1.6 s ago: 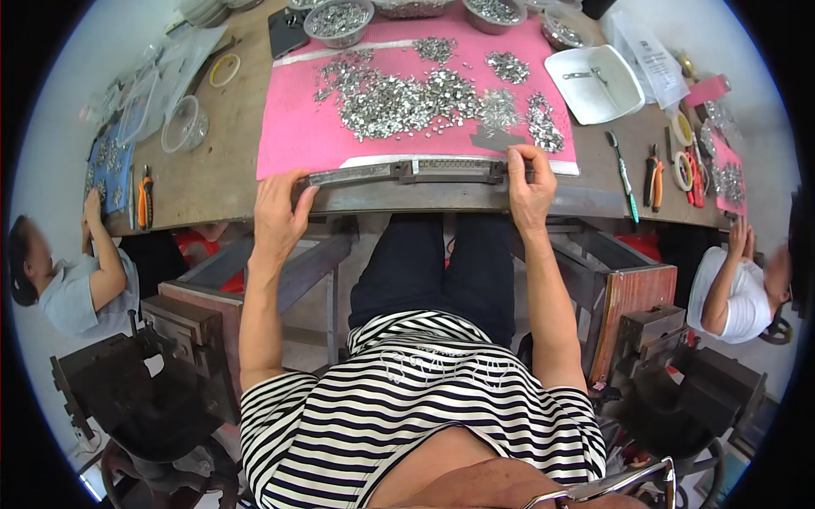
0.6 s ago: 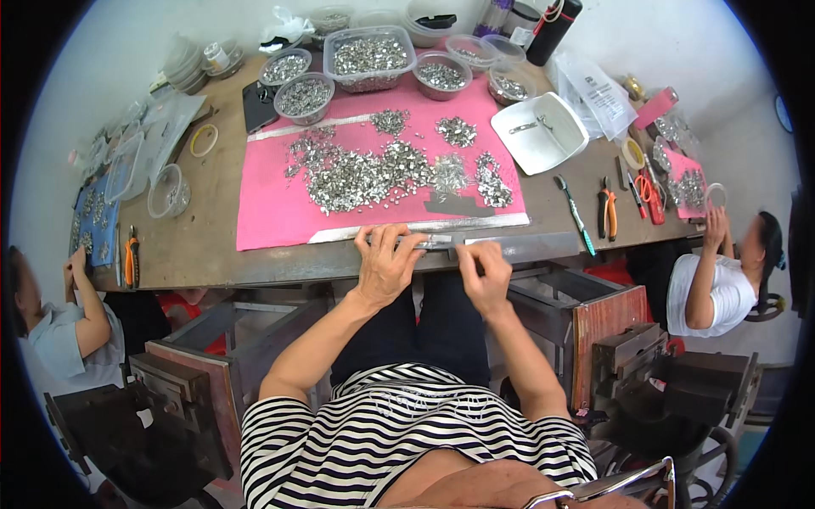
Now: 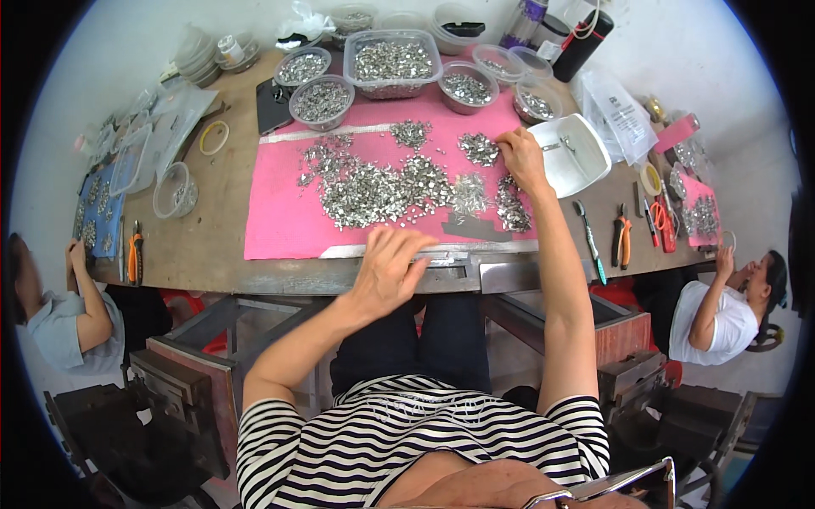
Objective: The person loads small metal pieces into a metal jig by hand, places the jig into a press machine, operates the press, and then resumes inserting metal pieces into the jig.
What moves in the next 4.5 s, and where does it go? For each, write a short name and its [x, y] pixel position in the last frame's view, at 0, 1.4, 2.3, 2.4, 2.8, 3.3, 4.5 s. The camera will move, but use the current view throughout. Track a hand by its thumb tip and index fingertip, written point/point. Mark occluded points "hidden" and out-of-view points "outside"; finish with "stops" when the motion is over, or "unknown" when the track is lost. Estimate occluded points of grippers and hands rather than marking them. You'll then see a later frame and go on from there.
left hand: [425, 259]/[432, 242] [431, 196]/[430, 192] [425, 229]/[424, 225] [426, 228]/[424, 224] [429, 237]/[427, 233] [442, 250]/[440, 246] [419, 217]/[420, 212]
right hand: [501, 143]/[497, 139] [470, 254]/[470, 247] [464, 258]/[461, 251] [465, 255]/[463, 249] [465, 254]/[463, 249] [460, 257]/[462, 252] [444, 158]/[440, 155]

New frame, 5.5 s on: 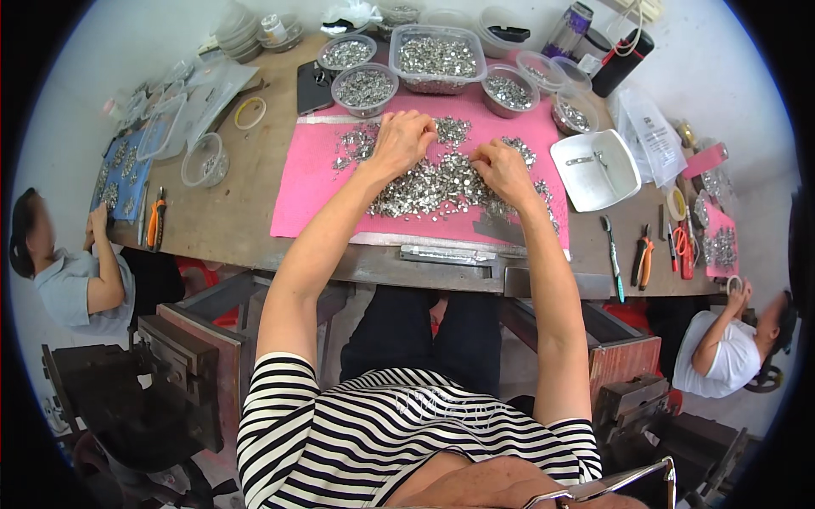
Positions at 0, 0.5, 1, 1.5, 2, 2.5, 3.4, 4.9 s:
left hand: [433, 135]/[431, 132] [442, 142]/[439, 140] [436, 136]/[438, 135] [449, 204]/[449, 202] [450, 224]/[448, 221] [449, 221]/[448, 218] [461, 250]/[462, 245] [459, 261]/[465, 242]
right hand: [476, 162]/[478, 158] [484, 164]/[488, 163] [494, 230]/[496, 225] [480, 259]/[482, 254] [475, 259]/[477, 254] [480, 259]/[480, 248] [489, 251]/[484, 244] [485, 252]/[486, 249]

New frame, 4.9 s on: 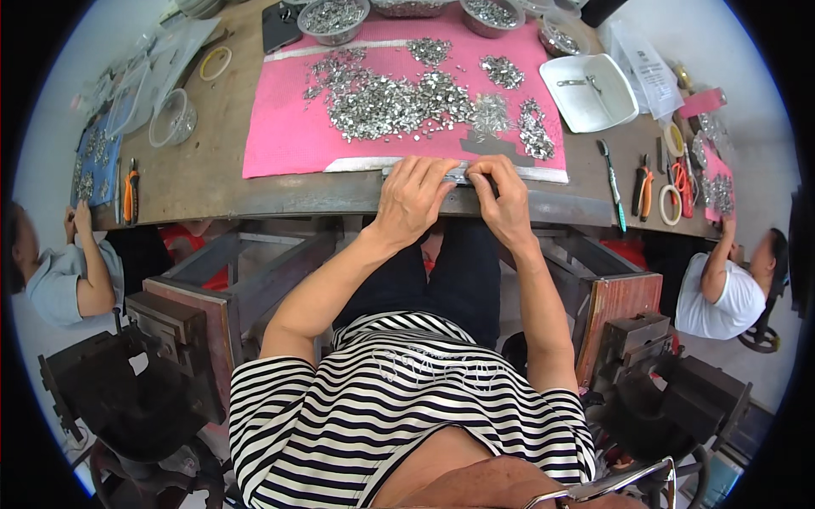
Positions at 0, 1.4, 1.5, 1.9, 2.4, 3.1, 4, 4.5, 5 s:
right hand: [475, 173]/[476, 170] [485, 159]/[488, 155] [474, 172]/[477, 167] [472, 173]/[475, 170] [471, 174]/[472, 170] [474, 178]/[477, 172] [484, 169]/[479, 160] [482, 137]/[483, 132] [483, 142]/[485, 141]

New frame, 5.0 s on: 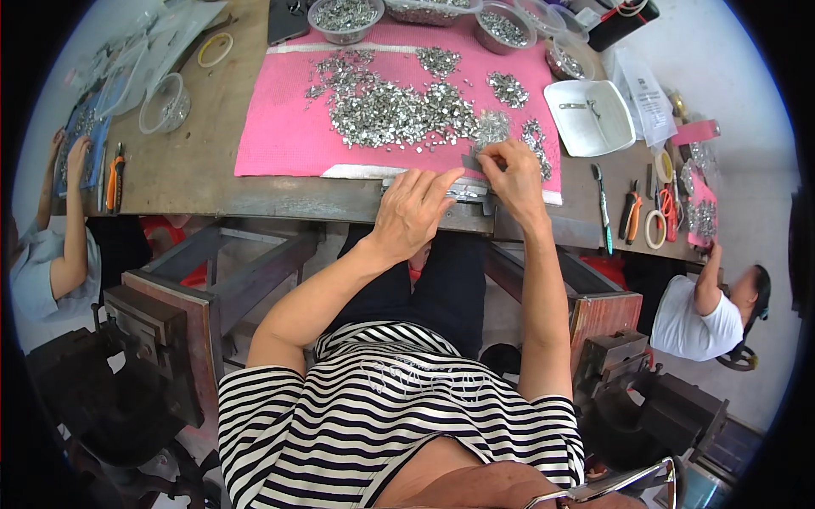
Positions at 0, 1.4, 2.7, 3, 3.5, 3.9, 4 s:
left hand: [449, 200]/[459, 166] [448, 199]/[459, 162] [459, 196]/[455, 189] [458, 195]/[457, 186] [321, 103]/[325, 74] [352, 79]/[351, 71] [350, 75]/[349, 70]
right hand: [482, 157]/[483, 156] [467, 193]/[472, 186] [493, 206]/[502, 181] [491, 153]/[490, 134] [362, 83]/[359, 72] [370, 70]/[373, 67] [378, 73]/[382, 71]

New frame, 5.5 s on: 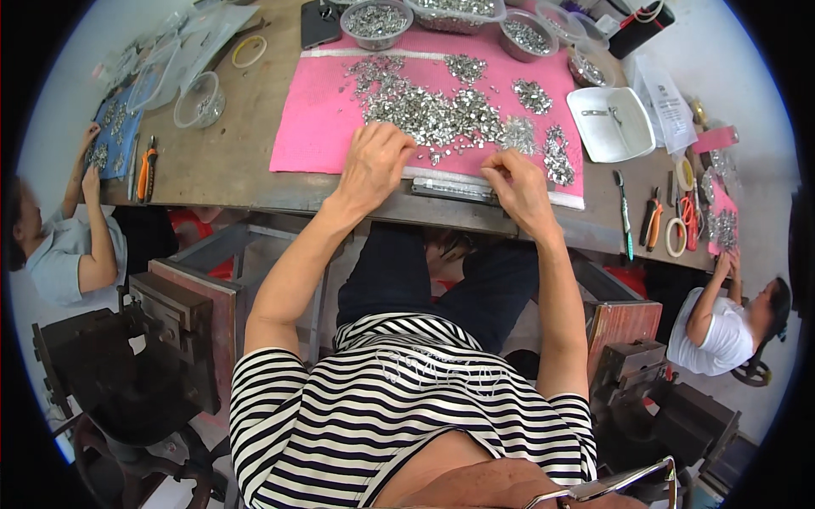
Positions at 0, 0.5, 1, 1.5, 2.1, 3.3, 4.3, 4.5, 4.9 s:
left hand: [412, 156]/[411, 151] [410, 165]/[411, 160] [420, 173]/[419, 170] [435, 186]/[434, 180] [438, 195]/[436, 187] [405, 159]/[402, 155] [405, 174]/[411, 164] [405, 185]/[412, 176] [401, 183]/[406, 174]
right hand: [485, 171]/[488, 166] [454, 186]/[455, 183] [451, 188]/[452, 183] [470, 179]/[468, 171] [451, 155]/[452, 152] [457, 193]/[457, 186] [471, 188]/[472, 182] [468, 189]/[469, 183] [461, 191]/[461, 185]

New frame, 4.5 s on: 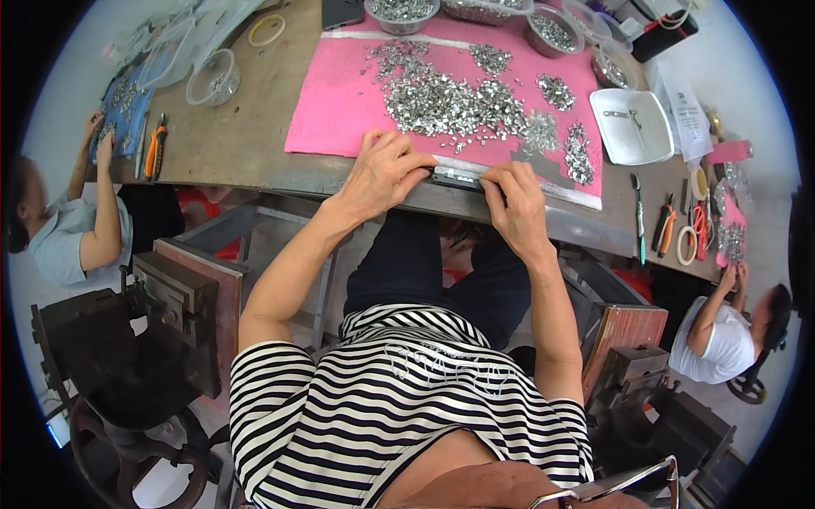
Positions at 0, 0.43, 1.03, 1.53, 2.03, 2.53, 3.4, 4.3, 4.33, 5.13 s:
left hand: [422, 174]/[430, 165] [419, 171]/[424, 162] [424, 178]/[427, 170] [426, 176]/[427, 169] [424, 177]/[425, 171] [409, 142]/[411, 137] [471, 181]/[472, 174] [472, 182]/[472, 177] [473, 183]/[473, 178] [447, 146]/[447, 142]
right hand: [487, 181]/[488, 175] [479, 183]/[481, 177] [480, 189]/[480, 178] [485, 187]/[481, 175] [467, 142]/[464, 137] [496, 147]/[497, 143] [505, 162]/[506, 158] [520, 153]/[521, 150] [522, 153]/[523, 151] [487, 183]/[490, 179]

